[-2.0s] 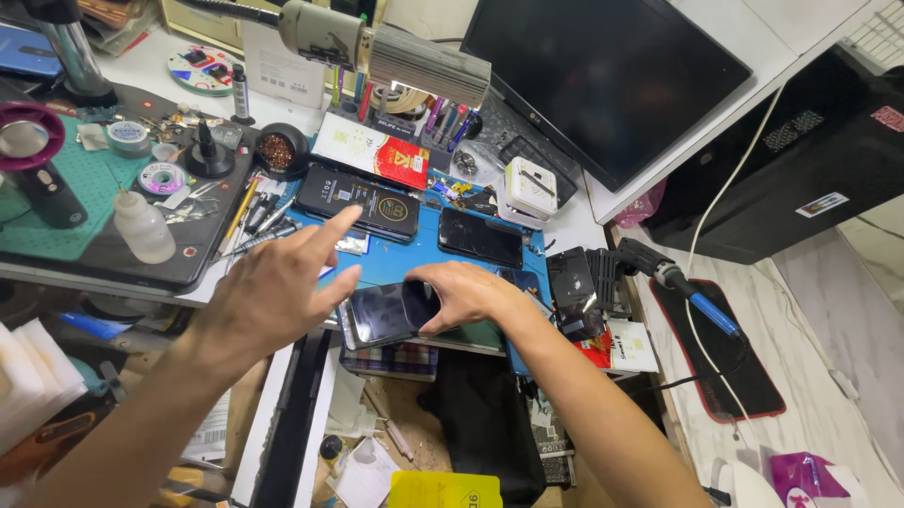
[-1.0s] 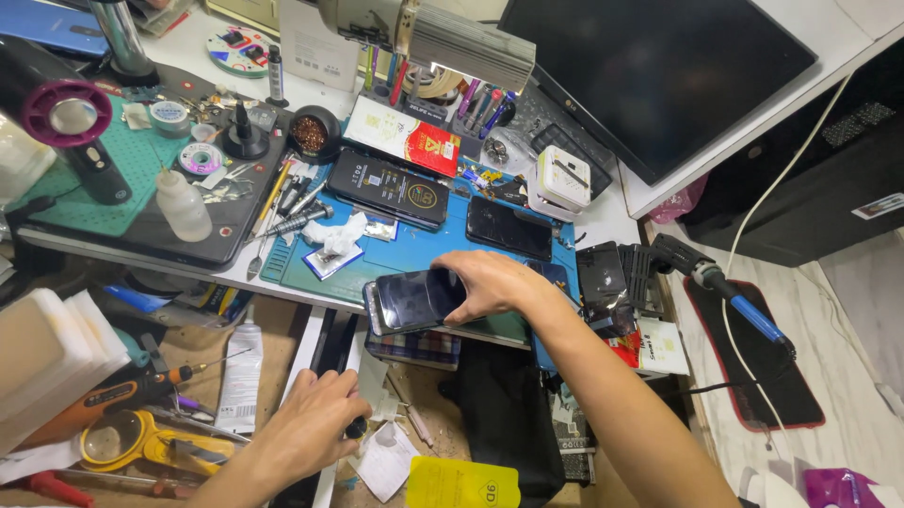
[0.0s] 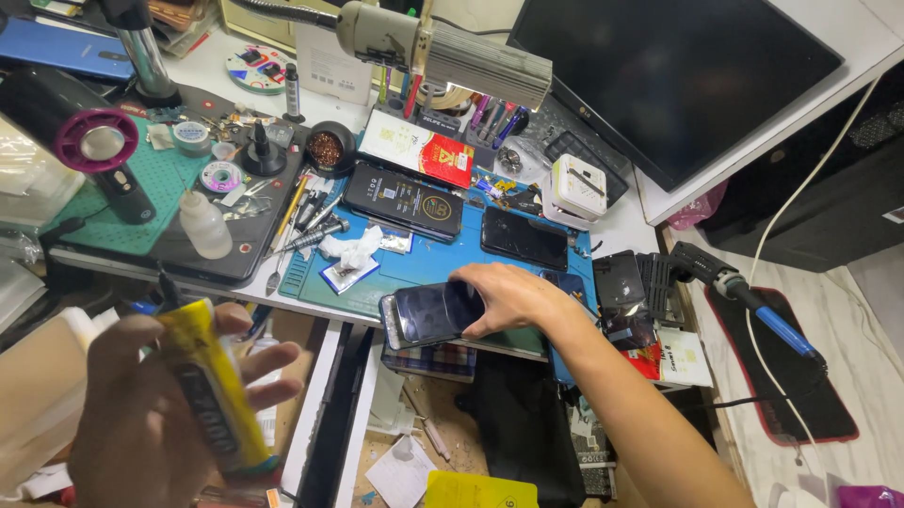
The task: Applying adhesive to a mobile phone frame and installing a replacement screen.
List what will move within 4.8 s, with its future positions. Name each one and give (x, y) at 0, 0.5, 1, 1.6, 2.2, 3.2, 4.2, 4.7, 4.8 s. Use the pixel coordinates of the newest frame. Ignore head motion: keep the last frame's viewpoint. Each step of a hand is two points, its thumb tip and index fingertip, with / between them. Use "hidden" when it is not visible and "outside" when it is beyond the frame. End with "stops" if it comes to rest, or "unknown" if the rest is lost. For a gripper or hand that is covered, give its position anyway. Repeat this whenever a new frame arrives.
yellow and silver adhesive tube: (219, 391) (193, 380) (252, 327) (296, 289) (303, 299) (322, 291) stops

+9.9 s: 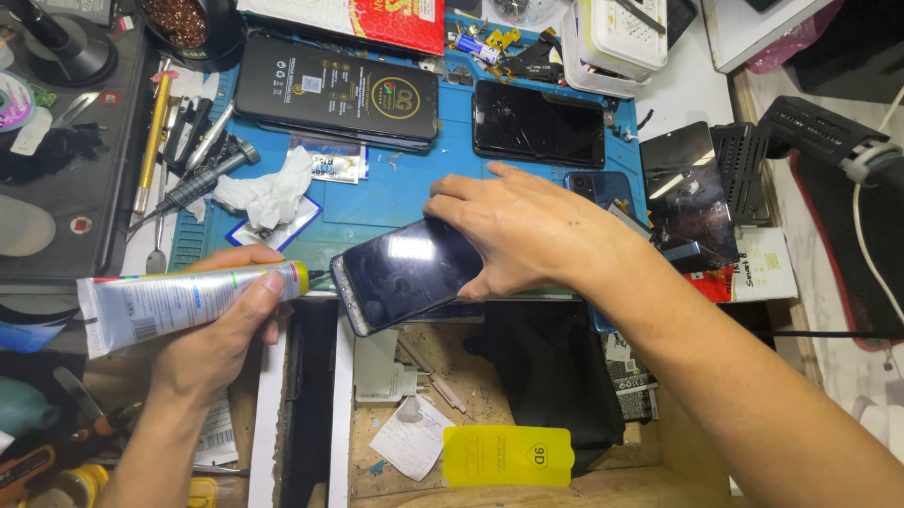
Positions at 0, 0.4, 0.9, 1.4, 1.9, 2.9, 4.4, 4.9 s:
left hand: (276, 278)/(278, 261) (275, 280)/(279, 263) (277, 282)/(280, 265) (278, 286)/(283, 268) (279, 285)/(283, 269) (283, 289)/(286, 274) (286, 295)/(288, 282) (287, 298)/(288, 284)

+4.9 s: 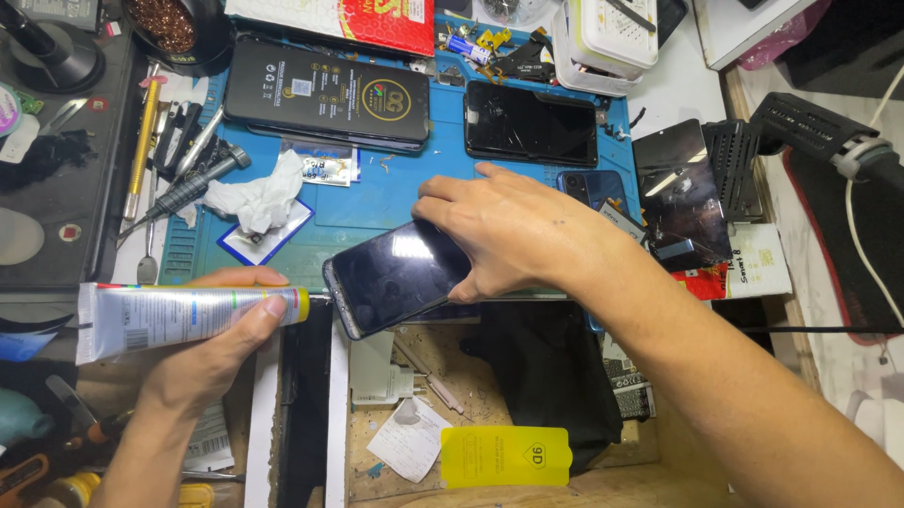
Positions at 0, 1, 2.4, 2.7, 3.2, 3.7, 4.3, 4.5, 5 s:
yellow and silver adhesive tube: (189, 315) (192, 318) (197, 321) (198, 321) (199, 322) (202, 324) stops
left hand: (279, 302)/(280, 288) (283, 308)/(284, 294) (285, 315)/(287, 300) (286, 316)/(288, 301) (290, 321)/(295, 306) (292, 328)/(298, 307) (293, 331)/(300, 310) stops

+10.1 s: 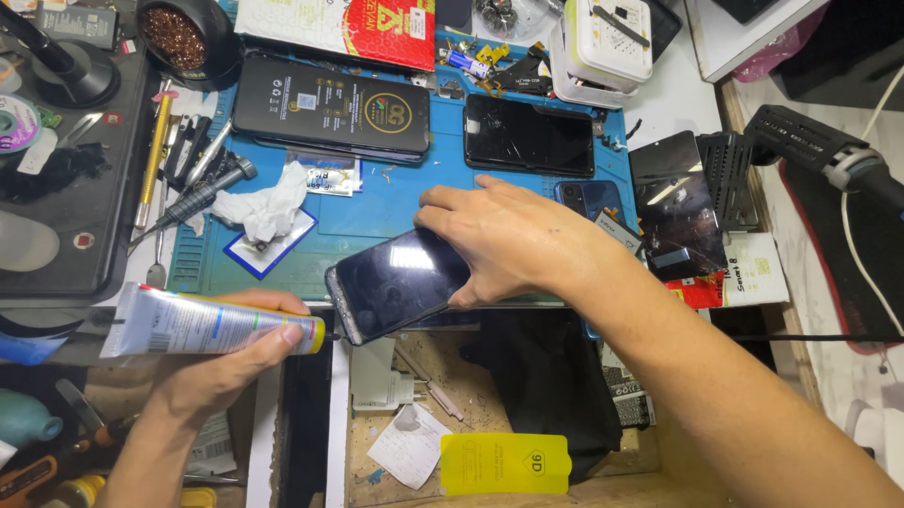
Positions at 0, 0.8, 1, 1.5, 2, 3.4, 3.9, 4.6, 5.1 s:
yellow and silver adhesive tube: (213, 327) (210, 325) (210, 324) (207, 323) (205, 323) (202, 322) (200, 322) stops
left hand: (298, 334)/(306, 321) (292, 323)/(297, 310) (291, 322)/(297, 309) (288, 319)/(293, 304) (288, 314)/(291, 303) (282, 309)/(285, 294) (281, 306)/(283, 291) (278, 298)/(278, 285) (277, 295)/(278, 284)

